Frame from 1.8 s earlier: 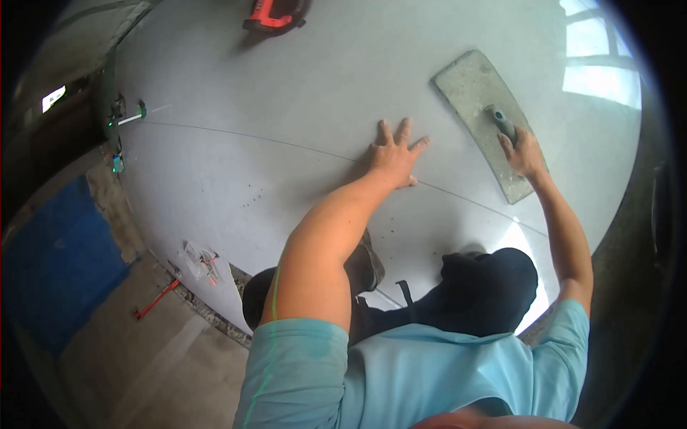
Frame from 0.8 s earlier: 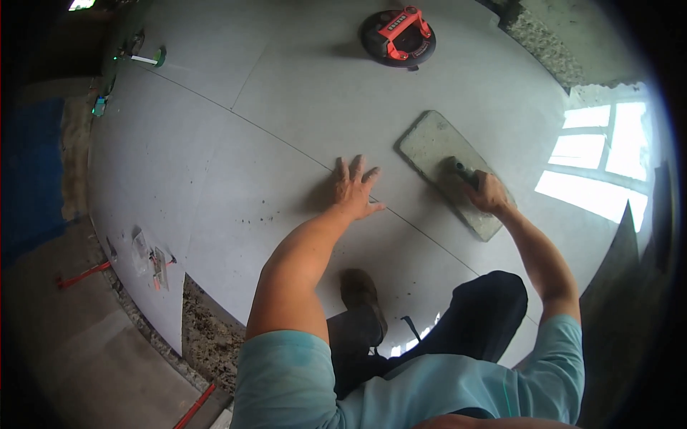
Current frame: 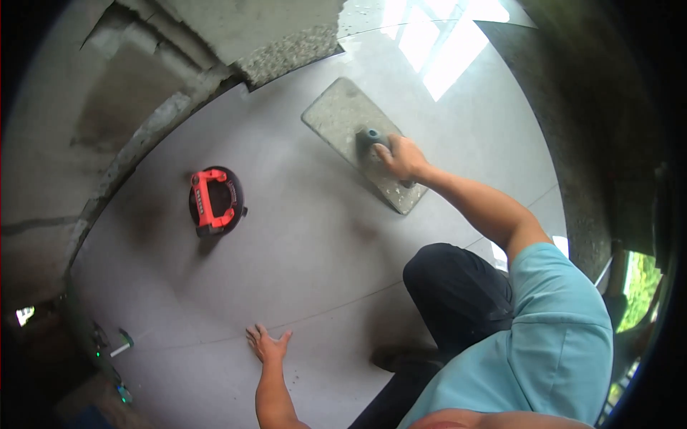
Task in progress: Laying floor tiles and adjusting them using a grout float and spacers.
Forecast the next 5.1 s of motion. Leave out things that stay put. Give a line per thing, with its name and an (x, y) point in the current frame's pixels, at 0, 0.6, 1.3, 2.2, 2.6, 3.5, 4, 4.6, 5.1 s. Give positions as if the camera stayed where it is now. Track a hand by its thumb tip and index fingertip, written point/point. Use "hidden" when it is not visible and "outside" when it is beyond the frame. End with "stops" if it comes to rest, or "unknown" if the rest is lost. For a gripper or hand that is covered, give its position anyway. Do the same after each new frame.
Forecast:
grey rectangular grout float: (365, 142) (372, 108) (385, 83) (277, 129) (245, 130) (187, 154) (234, 125) (358, 171) (282, 248)
left hand: (290, 330)/(255, 320) (317, 235)/(282, 207) (319, 235)/(284, 210) (331, 227)/(298, 201) (336, 224)/(304, 200) (342, 230)/(311, 203) (339, 223)/(305, 196) (267, 270)/(251, 262) (208, 300)/(195, 308)
right hand: (374, 146)/(388, 152) (372, 113)/(382, 122) (394, 77)/(402, 85) (269, 123)/(280, 121) (236, 120)/(237, 113) (176, 155)/(185, 145) (224, 122)/(231, 112) (369, 162)/(370, 152) (292, 245)/(298, 234)

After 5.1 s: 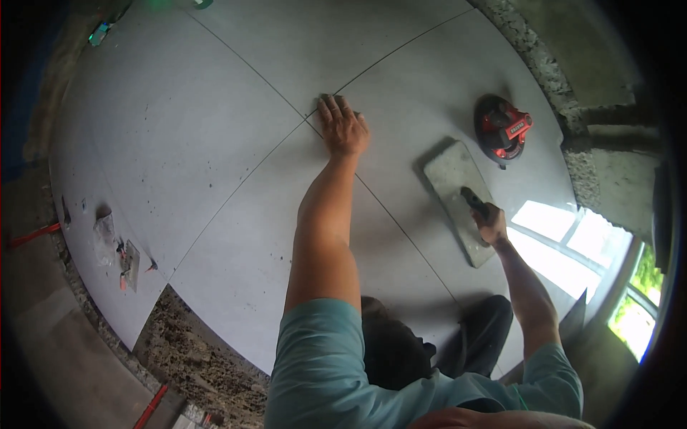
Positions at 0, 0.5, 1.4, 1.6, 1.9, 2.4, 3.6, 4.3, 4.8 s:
grey rectangular grout float: (462, 201) (430, 131) (433, 103) (433, 120) (436, 111) (439, 164) (480, 234) (512, 240) (504, 279)
left hand: (361, 115)/(339, 96) (350, 122)/(333, 102) (346, 122)/(329, 102) (352, 123)/(335, 103) (352, 122)/(333, 102) (352, 119)/(336, 104) (388, 226)/(393, 187) (412, 247)/(448, 219) (410, 260)/(444, 237)
right hand: (476, 215)/(482, 216) (441, 153)/(451, 156) (440, 109)/(449, 116) (438, 114)/(448, 120) (440, 121)/(448, 124) (453, 175)/(461, 173) (487, 247)/(488, 243) (516, 248)/(518, 250) (506, 285)/(506, 286)

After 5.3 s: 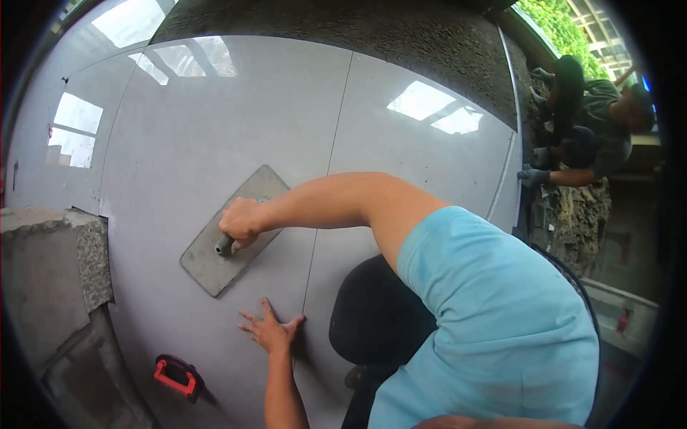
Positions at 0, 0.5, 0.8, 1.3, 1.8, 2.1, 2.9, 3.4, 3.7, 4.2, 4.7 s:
grey rectangular grout float: (236, 231) (259, 135) (247, 100) (275, 113) (275, 113) (275, 113) (275, 113) (275, 113) (279, 110) (179, 195) (164, 188)
left hand: (300, 323)/(261, 303) (301, 324)/(260, 304) (300, 327)/(258, 307) (309, 275)/(265, 252) (311, 271)/(267, 249) (313, 269)/(269, 248) (316, 232)/(282, 219) (324, 224)/(287, 213) (324, 273)/(293, 272) (242, 308)/(205, 306) (180, 277)/(152, 270)
right hand: (237, 252)/(239, 232) (242, 136)/(255, 142) (244, 116)/(256, 121) (360, 73)/(362, 67) (356, 64)/(355, 64) (354, 66)/(354, 65) (356, 68)/(358, 65) (270, 116)/(277, 100) (274, 113)/(276, 101) (191, 187)/(194, 178) (149, 189)/(165, 180)

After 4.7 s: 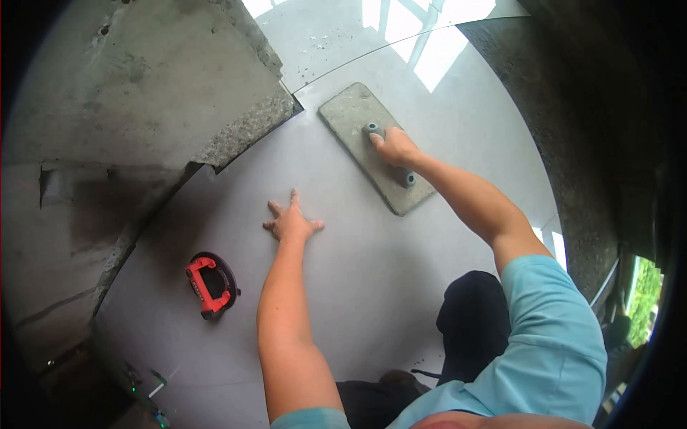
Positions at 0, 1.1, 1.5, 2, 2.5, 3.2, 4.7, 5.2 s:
grey rectangular grout float: (378, 148) (426, 140) (418, 128) (430, 120) (430, 117) (418, 124) (437, 128) (402, 124)
left hand: (318, 225)/(292, 190) (348, 105)/(325, 88) (347, 104)/(320, 90) (346, 108)/(319, 91) (347, 107)/(319, 92) (342, 105)/(312, 92) (354, 109)/(330, 92) (347, 101)/(327, 85)
right hand: (374, 138)/(386, 145) (431, 134)/(440, 142) (426, 121)/(433, 133) (431, 99)/(438, 114) (438, 95)/(446, 109) (454, 30)/(460, 40) (436, 107)/(438, 123) (401, 98)/(413, 112)

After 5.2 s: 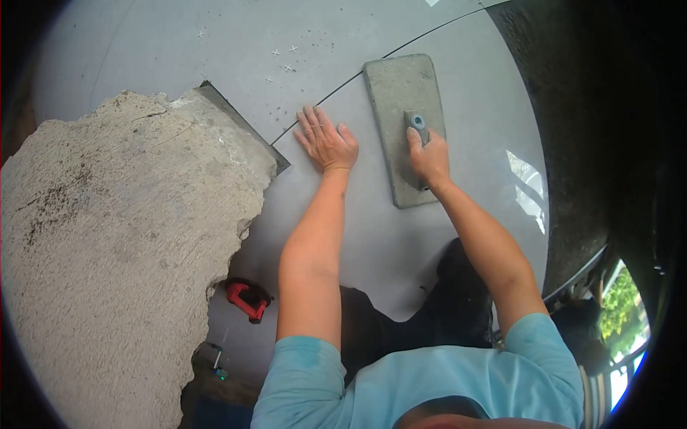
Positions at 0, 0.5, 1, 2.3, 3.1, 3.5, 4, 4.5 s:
grey rectangular grout float: (408, 129) (379, 141) (365, 126) (239, 224) (217, 227) (209, 214) (219, 247) (249, 280)
left hand: (343, 125)/(315, 107) (325, 219)/(301, 210) (324, 216)/(301, 208) (306, 259)/(290, 258) (305, 260)/(292, 255) (274, 317)/(269, 327) (269, 316)/(259, 324) (277, 323)/(273, 330)
right hand: (409, 130)/(422, 135) (382, 157)/(393, 152) (358, 138)/(375, 131) (237, 258)/(230, 247) (204, 258)/(201, 243) (201, 248)/(193, 236) (215, 272)/(206, 268) (249, 307)/(242, 302)

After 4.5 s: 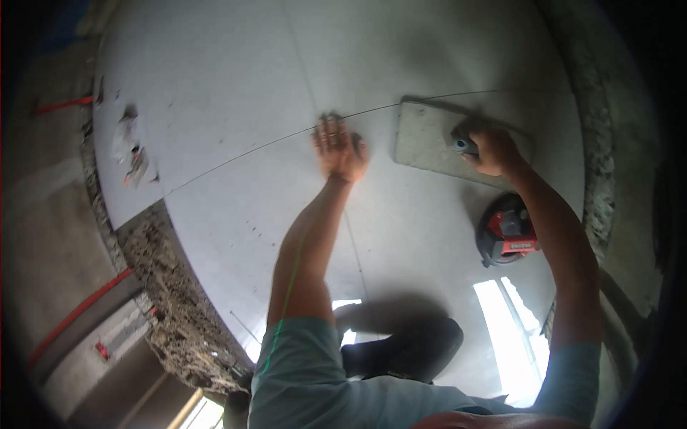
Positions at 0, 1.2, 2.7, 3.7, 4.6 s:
grey rectangular grout float: (459, 144) (430, 187) (433, 195) (431, 245) (442, 273)
left hand: (360, 141)/(337, 117) (353, 150)/(338, 123) (364, 184)/(347, 153) (356, 243)/(357, 213) (361, 240)/(363, 213)
right hand: (462, 160)/(469, 144) (431, 203)/(438, 211) (432, 213)/(434, 217) (432, 249)/(441, 253) (452, 285)/(454, 288)

